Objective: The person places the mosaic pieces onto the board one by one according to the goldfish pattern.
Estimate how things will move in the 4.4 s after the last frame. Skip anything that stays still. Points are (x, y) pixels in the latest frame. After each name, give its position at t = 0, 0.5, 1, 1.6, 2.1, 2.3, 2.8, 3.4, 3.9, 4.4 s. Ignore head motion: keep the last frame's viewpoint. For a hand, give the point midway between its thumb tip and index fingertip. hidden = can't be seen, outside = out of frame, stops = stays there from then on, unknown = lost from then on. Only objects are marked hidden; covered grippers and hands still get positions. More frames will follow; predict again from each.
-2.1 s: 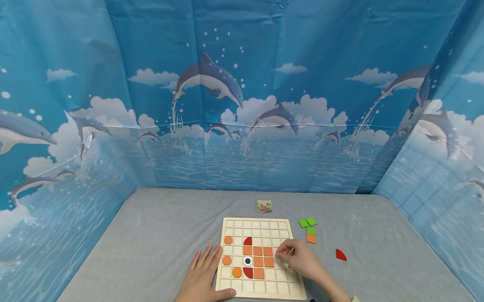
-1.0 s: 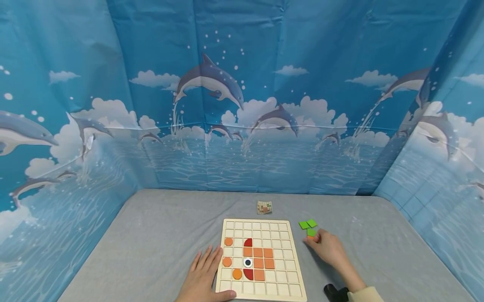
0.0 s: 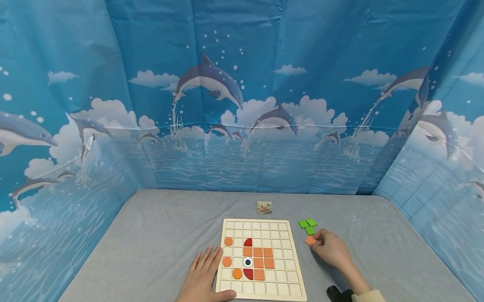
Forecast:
orange square tile: (310, 241) (310, 244) (299, 249) (280, 265) (272, 274) stops
right hand: (321, 244) (320, 245) (308, 250) (289, 264) (281, 272) (280, 273) (279, 273) (278, 273) (282, 269) (302, 259)

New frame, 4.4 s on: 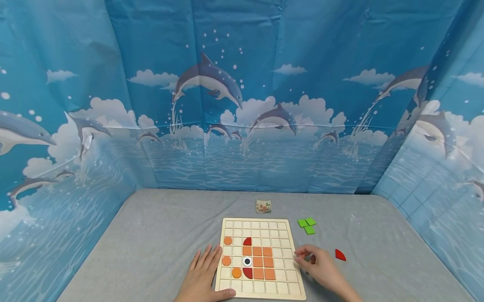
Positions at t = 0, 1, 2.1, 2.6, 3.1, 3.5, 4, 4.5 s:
red quarter-circle tile: (340, 255) (340, 255) (337, 259) (335, 260) (334, 261) (334, 262) (323, 262) (296, 264)
right hand: (301, 258) (338, 249) (338, 261) (338, 262) (339, 263) (339, 264) (327, 266) (302, 266)

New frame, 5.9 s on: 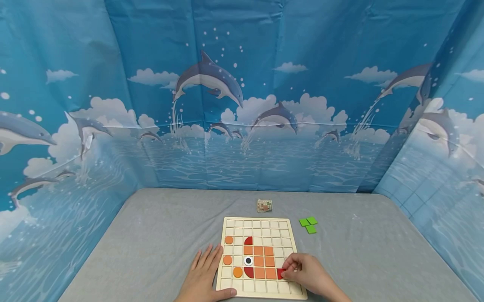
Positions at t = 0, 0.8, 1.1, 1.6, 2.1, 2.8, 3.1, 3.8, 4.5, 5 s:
right hand: (290, 273) (290, 274) (289, 275) (290, 267) (311, 234) (319, 232) (321, 231) (322, 234) (321, 236) (314, 235)

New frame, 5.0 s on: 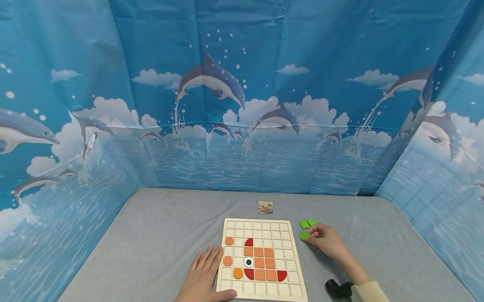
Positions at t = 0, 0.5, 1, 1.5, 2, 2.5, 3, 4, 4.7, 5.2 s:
green square tile: (305, 236) (290, 233) (280, 234) stops
right hand: (315, 237) (300, 232) (289, 231) (287, 232) (286, 231) (285, 231) (296, 227) (314, 224) (313, 232) (313, 233)

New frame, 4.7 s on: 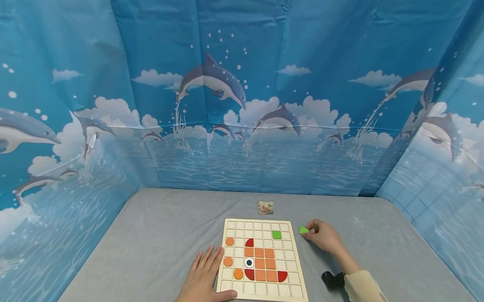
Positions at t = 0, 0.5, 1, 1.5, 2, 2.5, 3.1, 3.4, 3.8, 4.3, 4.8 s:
green square tile: (304, 231) (304, 233) (303, 232) (296, 232) (285, 237) (279, 243) stops
right hand: (313, 233) (314, 234) (313, 234) (305, 234) (294, 237) (288, 240) (287, 241) (286, 240) (287, 240) (295, 235) (315, 224)

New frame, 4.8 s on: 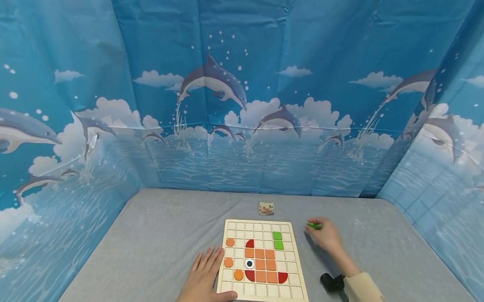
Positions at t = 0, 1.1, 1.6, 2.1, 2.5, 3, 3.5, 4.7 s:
green square tile: (314, 225) (314, 227) (315, 229) (315, 231) (310, 235) (293, 243) (289, 245) hidden
right hand: (316, 226) (322, 229) (322, 231) (323, 232) (320, 236) (302, 241) (298, 242) unknown

